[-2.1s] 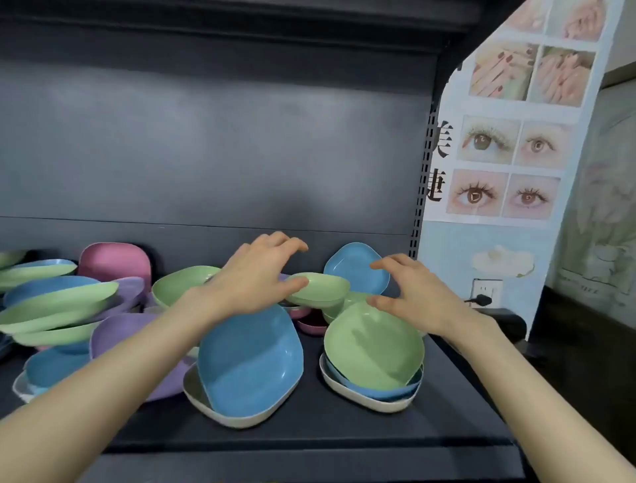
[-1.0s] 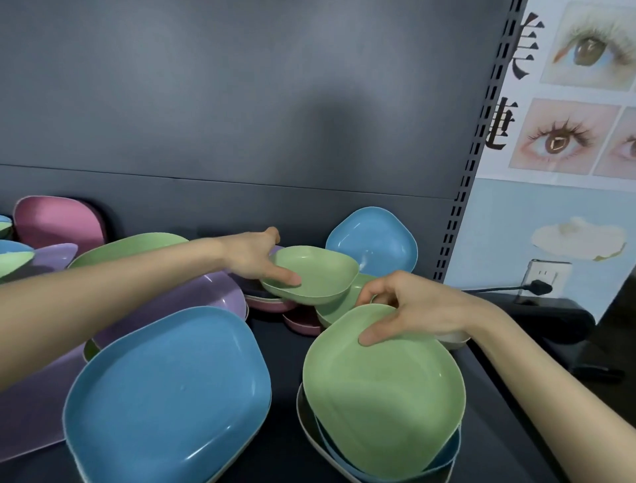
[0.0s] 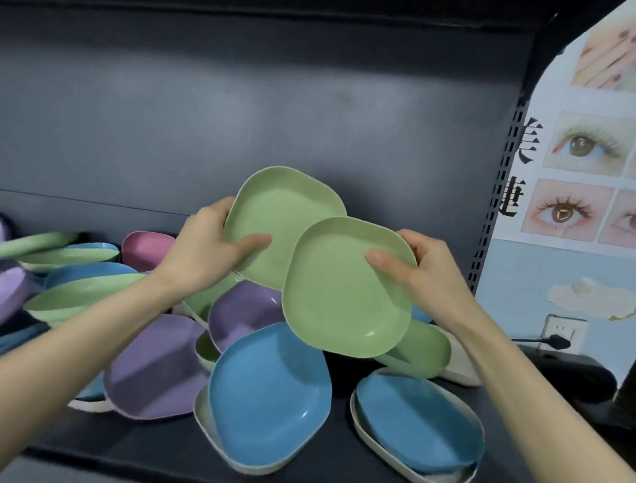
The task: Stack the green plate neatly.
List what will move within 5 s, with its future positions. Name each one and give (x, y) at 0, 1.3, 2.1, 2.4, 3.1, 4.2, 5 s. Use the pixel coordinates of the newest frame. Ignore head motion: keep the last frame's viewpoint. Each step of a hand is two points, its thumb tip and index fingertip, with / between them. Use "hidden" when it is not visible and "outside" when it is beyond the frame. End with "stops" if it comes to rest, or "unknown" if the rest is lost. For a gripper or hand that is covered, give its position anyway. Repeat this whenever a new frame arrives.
green square plate: (284, 225) outside outside outside outside outside outside
green square plate: (349, 287) outside outside outside outside outside outside
left hand: (271, 234)/(264, 214) outside outside outside outside outside outside
right hand: (368, 251)/(372, 256) outside outside outside outside outside outside

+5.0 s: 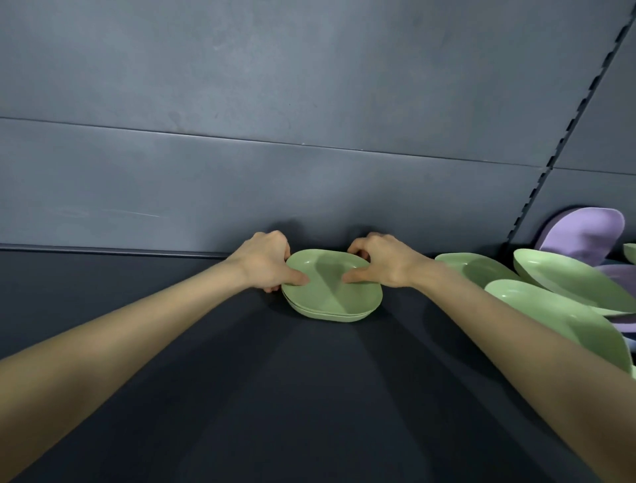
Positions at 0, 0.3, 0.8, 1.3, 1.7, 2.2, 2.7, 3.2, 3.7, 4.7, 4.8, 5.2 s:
green square plate: (561, 321) (561, 321) (561, 321) (561, 321) (549, 334) (548, 336) (548, 329) (581, 312) (523, 306) (318, 261) (327, 269) (329, 282)
green square plate: (574, 281) (574, 281) (574, 281) (574, 281) (569, 283) (563, 285) (589, 281) (621, 258) (578, 239) (418, 239) (416, 241) (397, 240)
left hand: (304, 279)/(283, 275) (347, 237)/(340, 209) (509, 256)/(494, 215) (542, 301)/(512, 260) (540, 316)/(508, 286) (530, 312)/(513, 300) (529, 300)/(525, 295) (548, 278)/(547, 272) (481, 264)/(481, 248) (305, 247)/(293, 226) (316, 253)/(306, 232) (322, 270)/(312, 234)
right hand: (339, 275)/(347, 255) (393, 250)/(396, 219) (568, 262)/(559, 223) (593, 283)/(576, 251) (551, 274)/(533, 241) (532, 276)/(508, 245) (549, 257)/(551, 243) (593, 217)/(612, 207) (571, 194)/(592, 176) (429, 207)/(443, 197) (428, 210)/(440, 200) (409, 213)/(418, 203)

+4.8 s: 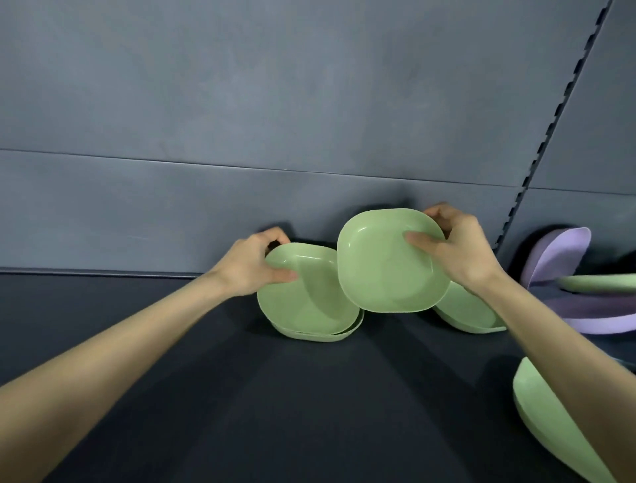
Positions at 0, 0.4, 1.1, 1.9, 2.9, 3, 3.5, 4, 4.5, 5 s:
green square plate: (309, 289) (312, 302) (314, 337) hidden hidden hidden hidden hidden hidden hidden
green square plate: (394, 261) (377, 260) (316, 293) (314, 307) stops
green square plate: (558, 420) (558, 420) (558, 420) (558, 420) (558, 420) (558, 420) (548, 399) (530, 341) (551, 304) (556, 302)
left hand: (299, 274)/(289, 253) (306, 290)/(297, 254) (297, 288)/(289, 277) (315, 276)/(309, 246) (576, 412)/(522, 353) (575, 420)/(507, 360) (511, 389)/(507, 373) (495, 320)/(489, 323) (473, 300)/(441, 281) (440, 318)/(414, 277)
right hand: (405, 230)/(414, 221) (389, 233)/(396, 224) (330, 279)/(338, 269) (354, 276)/(354, 252) (596, 387)/(565, 339) (595, 400)/(562, 349) (589, 395)/(560, 345) (561, 332)/(560, 306) (578, 295)/(581, 272) (581, 296)/(593, 277)

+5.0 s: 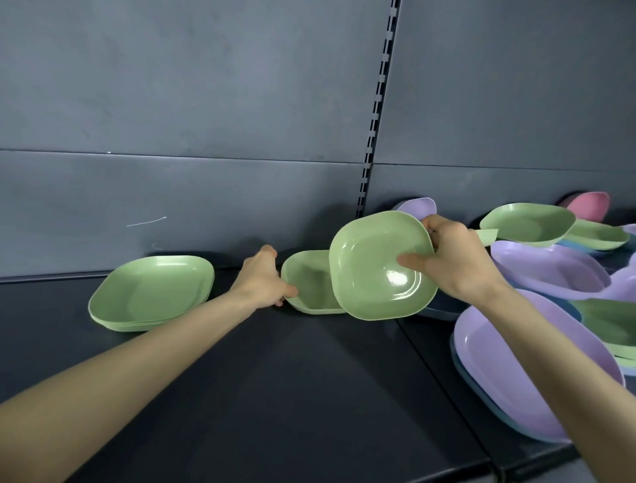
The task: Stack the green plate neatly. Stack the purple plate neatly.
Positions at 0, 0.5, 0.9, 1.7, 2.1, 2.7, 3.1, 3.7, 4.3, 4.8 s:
green square plate: (383, 265) (347, 249) (241, 245) (213, 244) (160, 254) (161, 286) (163, 290) (152, 292) stops
green square plate: (320, 282) (280, 264) (152, 263) (156, 288) (145, 313) hidden hidden hidden hidden hidden
left hand: (295, 292)/(277, 256) (246, 259)/(236, 259) (122, 267)/(111, 254) (129, 293)/(119, 266) (136, 260)/(121, 225) (139, 293)/(134, 264) (136, 301)/(136, 281) (160, 227)/(168, 182) (437, 265)/(434, 196) (534, 258)/(513, 209)
right hand: (396, 256)/(406, 239) (361, 241)/(374, 218) (255, 238)/(269, 215) (223, 237)/(238, 220) (175, 250)/(194, 225) (187, 280)/(188, 248) (186, 286)/(182, 258) (228, 227)/(236, 193) (513, 257)/(503, 209) (566, 249)/(553, 213)

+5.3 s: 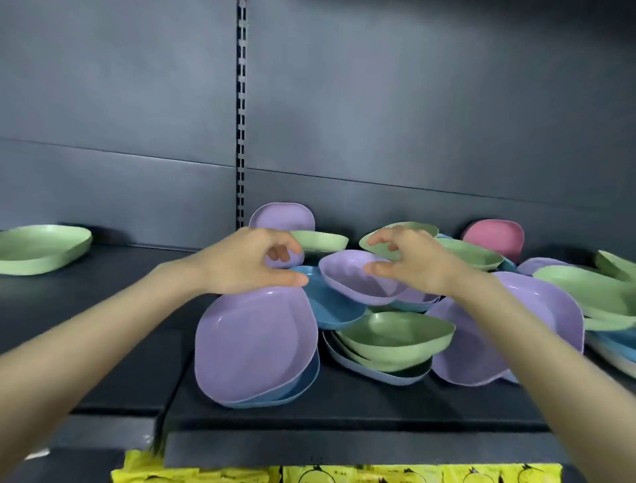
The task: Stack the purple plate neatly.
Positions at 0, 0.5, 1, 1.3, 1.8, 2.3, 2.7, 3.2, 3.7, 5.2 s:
purple square plate: (256, 343) (254, 343) (259, 340) (270, 332) (281, 318) (277, 287) (98, 276) outside (77, 286) (63, 316)
purple square plate: (362, 277) (360, 278) (360, 278) (357, 278) (355, 276) (345, 226) (234, 212) (96, 214) (153, 216) (118, 286)
left hand: (307, 279)/(306, 254) (283, 326)/(286, 292) (295, 308)/(268, 299) (296, 290)/(286, 296) (294, 275)/(296, 275) (267, 243)/(273, 233) (90, 238)/(107, 221) outside (63, 269)/(47, 271) (87, 288)/(87, 277)
right hand: (361, 266)/(364, 240) (360, 280)/(368, 255) (368, 289)/(375, 253) (372, 291)/(373, 242) (381, 269)/(381, 237) (381, 216)/(397, 222) (270, 212)/(279, 198) (131, 221)/(135, 210) (181, 221)/(182, 205) (138, 289)/(154, 258)

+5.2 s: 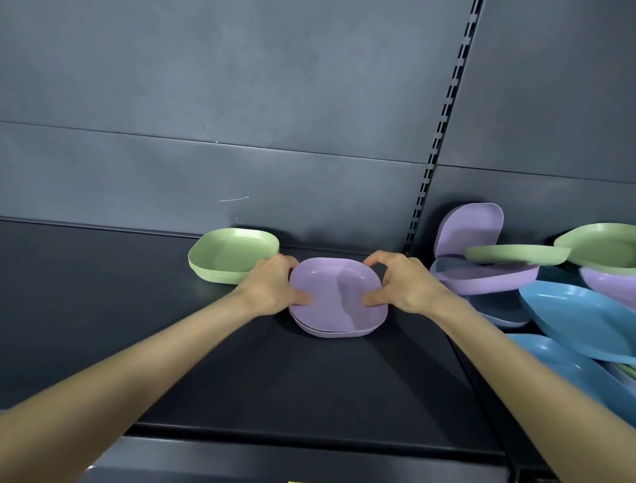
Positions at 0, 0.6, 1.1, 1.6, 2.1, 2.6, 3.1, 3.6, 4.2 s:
purple square plate: (469, 232) (469, 232) (469, 232) (469, 232) (469, 232) (469, 232) (470, 230) (474, 214) (500, 179)
green square plate: (517, 255) (517, 255) (517, 255) (517, 255) (517, 255) (517, 255) (514, 254) (523, 232) (568, 208)
left hand: (313, 296)/(304, 284) (317, 288)/(310, 258) (430, 217)/(433, 175) (596, 273)/(580, 222) (531, 235)/(520, 204) (481, 216)/(468, 192) (473, 219)/(461, 212) (469, 190)/(460, 192) (482, 163)/(470, 169)
right hand: (360, 299)/(360, 265) (362, 280)/(371, 253) (509, 219)/(505, 190) outside (585, 242)/(572, 223) (528, 228)/(522, 222) (523, 247)/(516, 235) (544, 230)/(540, 215) (596, 190)/(598, 184)

